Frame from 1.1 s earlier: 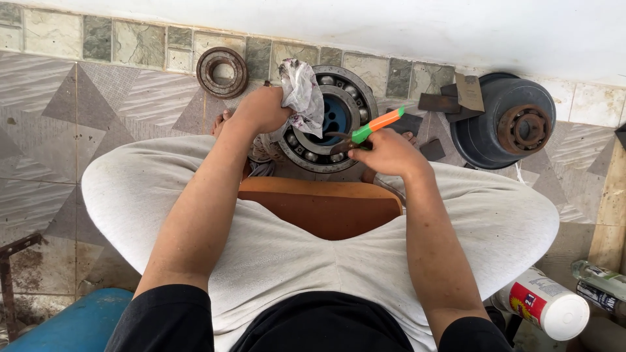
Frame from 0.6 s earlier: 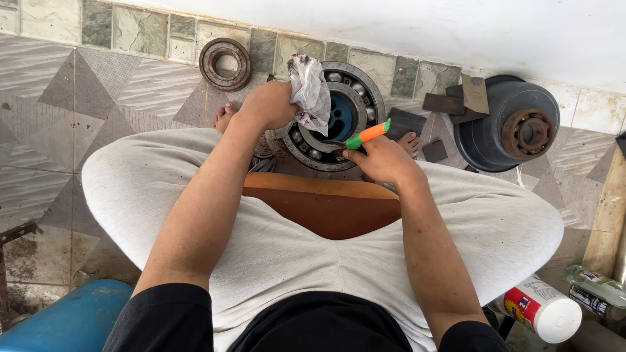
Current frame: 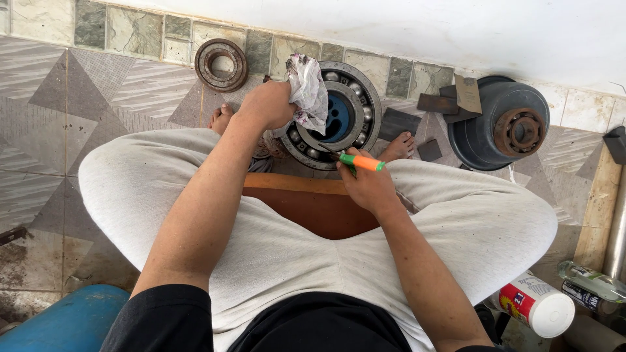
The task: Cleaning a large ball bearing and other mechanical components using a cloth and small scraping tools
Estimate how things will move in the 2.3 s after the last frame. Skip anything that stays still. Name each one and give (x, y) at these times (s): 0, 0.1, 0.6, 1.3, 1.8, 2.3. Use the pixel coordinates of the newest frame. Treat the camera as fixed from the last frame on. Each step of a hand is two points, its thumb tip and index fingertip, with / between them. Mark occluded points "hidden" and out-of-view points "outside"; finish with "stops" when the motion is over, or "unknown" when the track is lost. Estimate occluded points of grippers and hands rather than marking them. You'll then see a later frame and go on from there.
stained white cloth: (307, 92) (307, 92) (307, 91) (307, 91) (333, 97) (309, 97)
green and orange handled shears: (350, 159) (350, 158) (354, 151) (354, 150) (365, 136) (363, 150)
left hand: (292, 102)/(283, 105) (292, 103)/(283, 106) (293, 104)/(283, 106) (294, 105)/(284, 104) (330, 126)/(330, 123) (301, 110)/(287, 112)
right hand: (340, 165)/(348, 165) (339, 164)/(348, 163) (346, 163)/(357, 166) (343, 159)/(349, 169) (353, 130)/(348, 135) (355, 159)/(363, 171)

